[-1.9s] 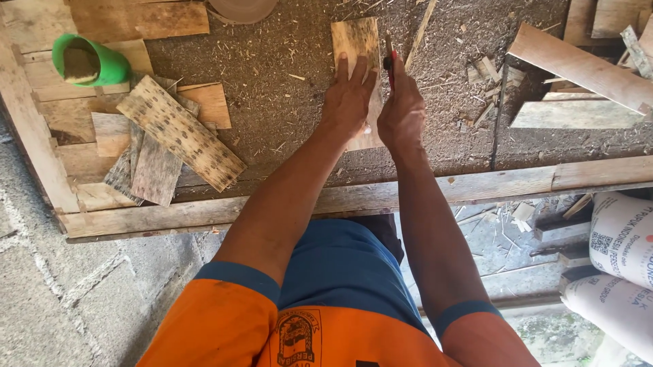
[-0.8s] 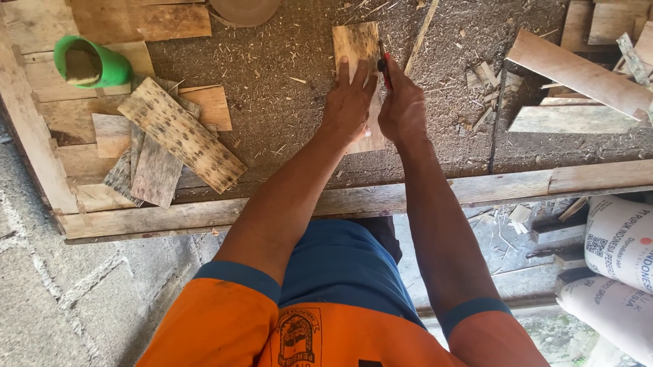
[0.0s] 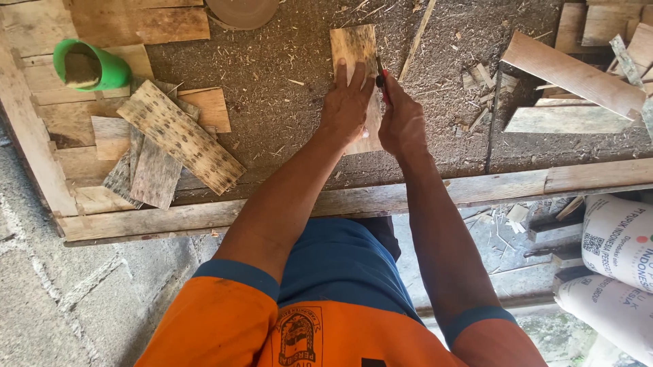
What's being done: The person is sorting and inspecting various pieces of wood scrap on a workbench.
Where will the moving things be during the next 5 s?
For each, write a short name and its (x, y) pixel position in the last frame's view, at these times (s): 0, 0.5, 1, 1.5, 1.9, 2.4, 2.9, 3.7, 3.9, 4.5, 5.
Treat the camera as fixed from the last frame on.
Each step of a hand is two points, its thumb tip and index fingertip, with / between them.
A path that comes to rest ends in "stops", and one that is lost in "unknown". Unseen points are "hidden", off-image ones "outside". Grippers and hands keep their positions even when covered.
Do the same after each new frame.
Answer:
red utility knife: (383, 84) (383, 89) (383, 96) (385, 112) (386, 122) (393, 121) (388, 124) (387, 125) (385, 129) (385, 147) (384, 156)
left hand: (352, 108)/(371, 73) (352, 113)/(370, 74) (347, 111)/(370, 74) (360, 132)/(373, 74) (357, 127)/(369, 73) (362, 131)/(370, 72) (369, 132)/(371, 68) (370, 135)/(371, 68) (370, 134)/(370, 69) (367, 135)/(369, 70) (374, 143)/(368, 70)
right hand: (393, 98)/(387, 74) (393, 104)/(389, 78) (392, 113)/(386, 90) (394, 131)/(390, 100) (395, 140)/(390, 114) (403, 139)/(398, 111) (397, 142)/(395, 115) (395, 145)/(392, 117) (395, 147)/(389, 121) (392, 167)/(391, 140) (392, 178)/(389, 152)

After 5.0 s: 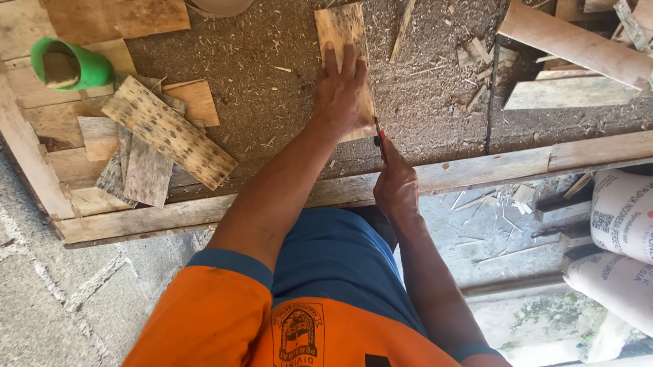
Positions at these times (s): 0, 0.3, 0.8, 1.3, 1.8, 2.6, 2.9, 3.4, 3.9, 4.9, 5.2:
red utility knife: (381, 142) (383, 153) (384, 161) (383, 94) (375, 60) (374, 50) (377, 50) (378, 60) (381, 70) (382, 98) (380, 111)
left hand: (370, 129)/(360, 52) (364, 125)/(360, 54) (366, 132)/(361, 54) (367, 127)/(360, 56) (359, 113)/(362, 55) (357, 102)/(363, 53) (369, 131)/(364, 54) (369, 132)/(363, 56) (364, 126)/(365, 55) (368, 128)/(363, 55) (355, 108)/(363, 56)
right hand: (389, 164)/(385, 137) (393, 179)/(388, 147) (392, 191)/(389, 164) (391, 112)/(392, 86) (383, 75)/(386, 50) (385, 66)/(378, 41) (391, 71)/(380, 42) (391, 83)/(382, 50) (394, 87)/(385, 59) (391, 117)/(384, 91) (390, 130)/(384, 102)

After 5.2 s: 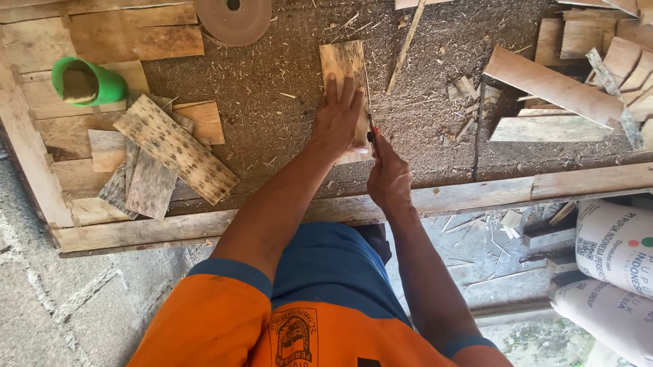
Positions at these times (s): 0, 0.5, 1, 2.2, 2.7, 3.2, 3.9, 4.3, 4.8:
red utility knife: (373, 138) (386, 127) (375, 102) (381, 106) (375, 110) (375, 123) (384, 137) (374, 128) (375, 151)
left hand: (350, 133)/(359, 86) (348, 125)/(363, 84) (348, 125)/(359, 85) (342, 119)/(360, 85) (348, 127)/(360, 86) (349, 128)/(358, 86) (360, 152)/(357, 87) (357, 142)/(359, 83) (362, 149)/(358, 82)
right hand: (382, 156)/(377, 129) (396, 143)/(387, 119) (384, 120)/(383, 97) (387, 130)/(388, 100) (384, 128)/(380, 103) (384, 142)/(379, 114) (394, 156)/(387, 129) (383, 148)/(379, 119) (384, 169)/(379, 143)

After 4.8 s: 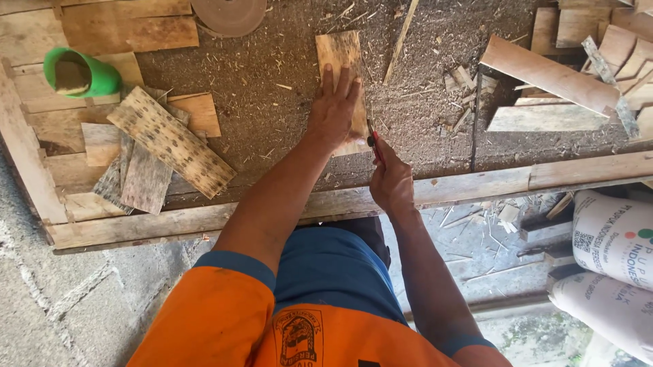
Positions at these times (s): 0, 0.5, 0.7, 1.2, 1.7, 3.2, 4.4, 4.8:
red utility knife: (374, 144) (379, 144) (376, 145) (380, 109) (361, 69) (449, 141) stops
tan wood slat with stained end: (343, 93) (343, 94) (342, 95) (339, 94) (340, 94) (347, 96) (396, 98) (353, 101)
dark streaked wood slat: hidden hidden hidden hidden hidden (327, 98) (339, 93) (177, 140)
left hand: (361, 143)/(356, 75) (361, 143)/(356, 75) (359, 143)/(355, 75) (334, 114)/(352, 77) (356, 143)/(354, 76) (329, 143)/(328, 130) (332, 139)/(328, 133) (221, 181)/(214, 177)
right hand: (384, 161)/(379, 135) (387, 159)/(382, 132) (385, 159)/(381, 132) (387, 122)/(386, 96) (373, 87)/(369, 60) (365, 136)/(368, 121) (405, 138)/(406, 126) (371, 142)/(370, 131)

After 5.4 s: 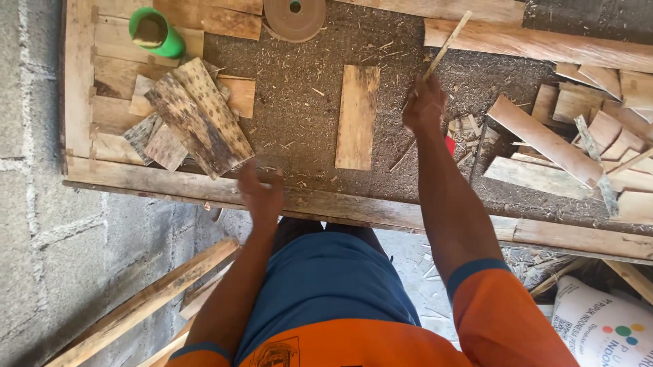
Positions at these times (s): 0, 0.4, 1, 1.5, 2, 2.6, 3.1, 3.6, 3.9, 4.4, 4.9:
long thin wood stick: (443, 51) (535, 94) outside stops
short wood sliver: hidden hidden hidden (439, 119) (410, 122) (420, 126) (449, 114) (455, 110) (557, 132) hidden hidden
bunch of small wood chips: (464, 135) (464, 135) (464, 135) (461, 131) (455, 132) (453, 148) (460, 149) (458, 153) (515, 154) (490, 263) (463, 274)
left hand: (275, 172)/(246, 162) (313, 182)/(297, 160) (319, 190)/(306, 164) (319, 191)/(307, 164) (317, 193)/(306, 167) (318, 191)/(308, 167) (317, 192)/(306, 168) (318, 193)/(305, 171) (323, 195)/(309, 169) (350, 198)/(342, 168) (402, 178)/(386, 165)
right hand: (415, 94)/(416, 76) (411, 141)/(420, 145) (464, 173)/(478, 159) (451, 139)/(469, 117) (432, 135)/(449, 107) (429, 144)/(459, 125) (447, 136)/(456, 136) (454, 144)/(458, 140) (535, 138)/(552, 132) (518, 268)/(509, 262) (483, 275)/(476, 271)

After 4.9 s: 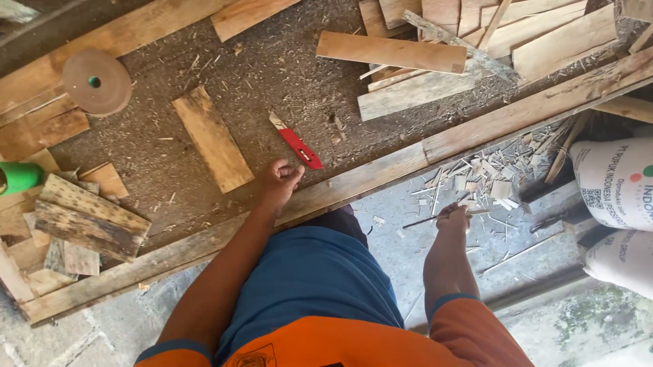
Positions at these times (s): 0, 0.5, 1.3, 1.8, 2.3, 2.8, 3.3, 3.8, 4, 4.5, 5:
red utility knife: (296, 143) (296, 139) (310, 129) (318, 134) stops
long pinkish veneer strip: (391, 52) (391, 52) (386, 59) (412, 63) (418, 64) stops
wide yellowish veneer piece: (400, 10) (400, 10) (400, 10) (400, 10) (408, 11) outside (342, 34) (273, 116) (258, 128) (230, 161) (226, 153)
left hand: (302, 169)/(291, 162) (298, 150)/(289, 146) (321, 149)/(301, 135) (324, 176)/(301, 150) (328, 179)/(306, 149) (329, 180)/(307, 150) (323, 153)/(298, 134) (232, 146)/(233, 138) (217, 162)/(217, 154) (189, 173)/(189, 157) (202, 168)/(196, 159)
right hand: (468, 204)/(458, 204) (546, 162)/(530, 162) (393, 97)/(383, 65) (418, 51)/(419, 41) (394, 39)/(400, 15) outside (409, 27)/(409, 25) (336, 97)/(338, 91) (320, 100)/(320, 103) (303, 141)/(303, 125) (296, 144)/(299, 145)

